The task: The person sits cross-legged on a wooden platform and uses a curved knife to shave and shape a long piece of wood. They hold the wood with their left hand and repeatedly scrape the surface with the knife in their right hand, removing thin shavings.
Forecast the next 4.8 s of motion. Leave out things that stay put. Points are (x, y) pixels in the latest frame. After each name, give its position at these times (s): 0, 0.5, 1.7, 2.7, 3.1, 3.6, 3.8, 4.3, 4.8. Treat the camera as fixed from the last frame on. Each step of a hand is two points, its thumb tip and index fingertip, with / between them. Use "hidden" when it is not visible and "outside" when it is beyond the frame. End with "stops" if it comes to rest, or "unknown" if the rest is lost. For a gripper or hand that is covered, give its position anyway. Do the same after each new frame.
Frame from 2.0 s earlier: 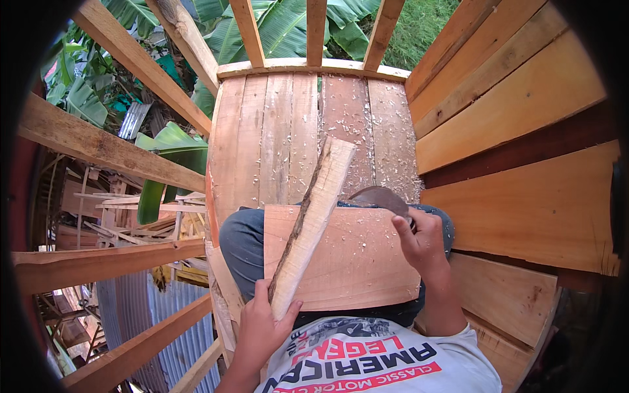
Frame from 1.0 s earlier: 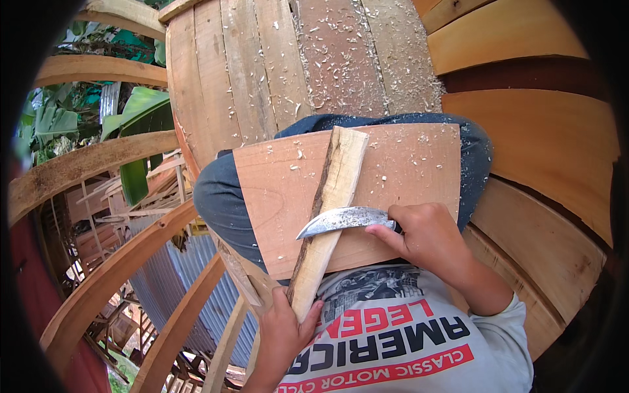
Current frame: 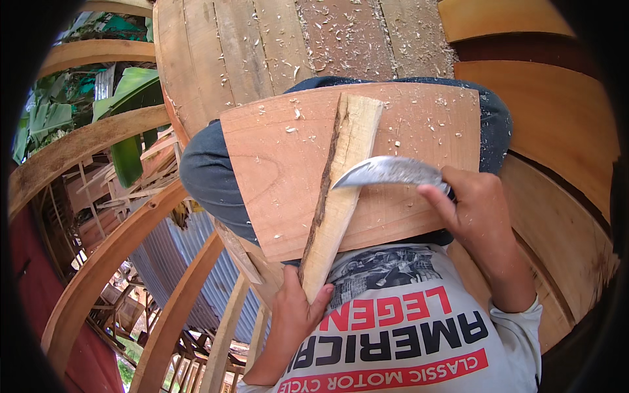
long pale piece of wood: (338, 198) (344, 194) (354, 188) (356, 187) (354, 186) (361, 183) (359, 192) (345, 186) (346, 186)
curved knife with wooden handle: (405, 171) (405, 186) (400, 193) (394, 196) (391, 195) (398, 188) (463, 103) (409, 147) (367, 200)
left hand: (332, 284)/(302, 275) (336, 282)/(306, 269) (339, 280)/(308, 266) (337, 279)/(307, 262) (337, 280)/(310, 263) (339, 281)/(312, 261) (338, 285)/(312, 265) (314, 282)/(321, 283) (303, 274)/(320, 284)
right hand: (416, 188)/(443, 191) (420, 194)/(448, 195) (423, 183)/(451, 185) (410, 200)/(441, 197) (404, 208)/(435, 202) (403, 206)/(439, 201) (460, 140)/(476, 156) (412, 177)/(447, 182) (376, 218)/(415, 208)

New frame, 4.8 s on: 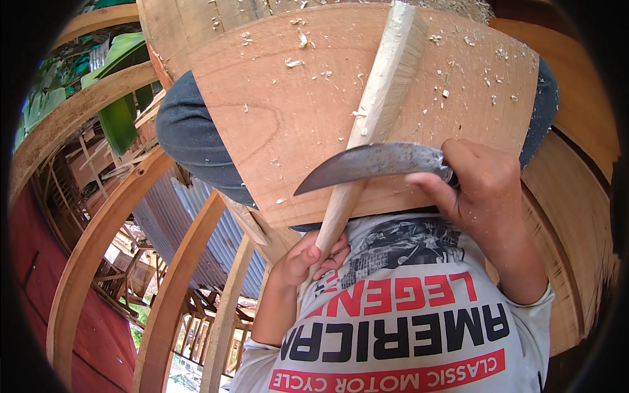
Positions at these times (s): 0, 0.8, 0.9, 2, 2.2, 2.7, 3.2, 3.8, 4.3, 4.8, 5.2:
long pale piece of wood: (366, 140) (359, 144) (357, 144) (370, 145) (363, 138) (377, 149) (377, 148) (376, 153) (375, 154) (384, 147) (396, 154)
curved knife with wooden handle: (395, 159) (418, 100) (377, 181) (411, 162) (406, 143) (434, 82) (506, 68) (504, 34) (427, 128) (502, 96) (456, 113)
left hand: (311, 248)/(331, 254) (308, 248)/(335, 252) (309, 248)/(336, 253) (312, 243)/(335, 253) (309, 237)/(339, 251) (316, 241)/(340, 254) (315, 239)/(335, 255) (313, 241)/(339, 252) (319, 243)/(341, 252) (324, 248)/(345, 249) (339, 253)/(348, 246)
right hand: (405, 183)/(454, 176) (425, 146)/(460, 145) (407, 177)/(450, 164) (425, 172)/(467, 157) (418, 157)/(467, 143) (457, 102)/(488, 99) (492, 110)/(507, 125) (506, 76)/(526, 99) (434, 145)/(486, 142) (497, 128)/(523, 137) (456, 134)/(505, 135)

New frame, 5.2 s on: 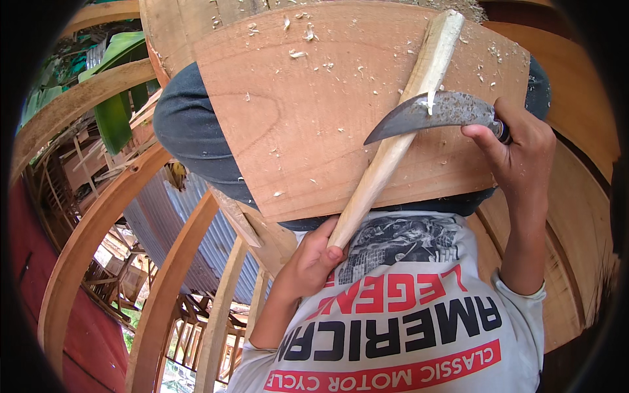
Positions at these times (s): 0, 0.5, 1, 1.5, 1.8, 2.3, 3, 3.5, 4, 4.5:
long pale piece of wood: (393, 149) (394, 144) (381, 151) (366, 143) (362, 145) (366, 153) (360, 153) (364, 148) (356, 146) (391, 162)
curved knife with wooden handle: (452, 109) (462, 94) (445, 136) (463, 108) (433, 126) (419, 142) (420, 145) (451, 88) (478, 82) (512, 63)
left hand: (337, 247)/(344, 243) (339, 246)/(346, 240) (327, 246)/(332, 243) (325, 243)/(331, 245) (327, 243)/(332, 245) (326, 246)/(333, 246) (325, 243)/(333, 246) (328, 241)/(335, 243) (320, 242)/(331, 244) (358, 264)/(351, 239)
right hand: (453, 128)/(500, 130) (461, 114)/(506, 120) (472, 208)/(471, 198) (468, 189)/(465, 176) (452, 199)/(447, 197) (446, 214)/(437, 209) (461, 184)/(452, 192) (472, 162)/(456, 174) (494, 134)/(489, 158) (474, 145)/(481, 129)

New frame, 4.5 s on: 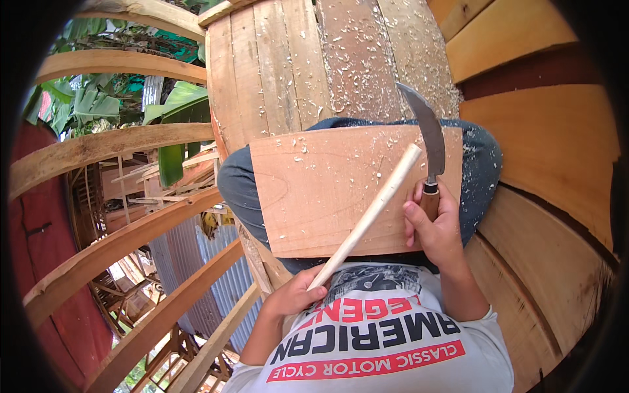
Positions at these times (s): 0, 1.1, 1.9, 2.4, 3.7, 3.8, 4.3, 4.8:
long pale piece of wood: (362, 226) (370, 330) (388, 185) (395, 199) (345, 193) (351, 197) (371, 212) (352, 208)
curved knife with wooden handle: (432, 142) (458, 196) (491, 130) (437, 178) (440, 191) (418, 200) (432, 188) (431, 173)
right hand: (399, 207)/(413, 196) (459, 166)/(456, 144) (456, 174)/(462, 171) (433, 203)/(444, 190) (440, 209)/(454, 203) (417, 220)/(441, 211) (435, 205)/(473, 198) (428, 195)/(448, 201)

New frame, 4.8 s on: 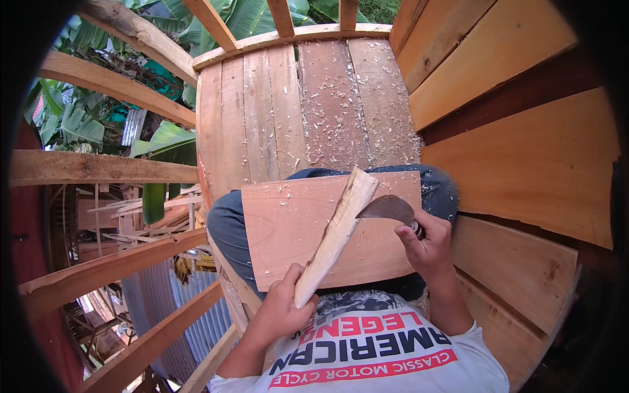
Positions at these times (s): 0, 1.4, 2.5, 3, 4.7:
long pale piece of wood: (330, 246) (330, 238) (327, 238) (329, 236) (317, 237)
curved knife with wooden handle: (395, 209) (339, 251) (355, 230) (338, 258) (349, 226)
left hand: (314, 298)/(308, 279) (331, 281)/(318, 263) (329, 280)/(318, 266) (328, 280)/(317, 262) (323, 282)/(313, 263)
right hand: (393, 227)/(412, 231) (353, 250)/(378, 248) (369, 269)/(369, 263) (370, 266)/(364, 256) (362, 263)/(362, 247)

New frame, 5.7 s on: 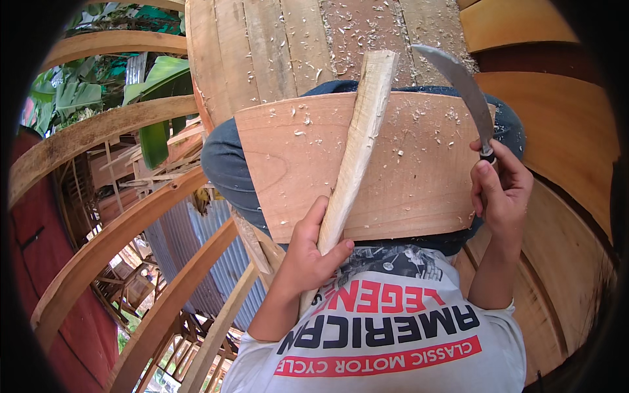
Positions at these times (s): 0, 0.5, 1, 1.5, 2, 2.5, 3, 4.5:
curved knife with wooden handle: (472, 96) (409, 153) (391, 170) (382, 161) (435, 118) (383, 159) (384, 160) (408, 131)
left hand: (351, 242)/(344, 211) (350, 238)/(344, 205) (355, 238)/(344, 207) (356, 238)/(344, 207) (356, 239)/(345, 197) (354, 238)/(344, 202) stops
right hand: (452, 184)/(452, 158) (432, 206)/(428, 182) (421, 216)/(421, 187) (411, 212)/(406, 189) (425, 181)/(435, 159) (415, 213)/(412, 187) (417, 209)/(414, 183) (426, 187)/(433, 162)

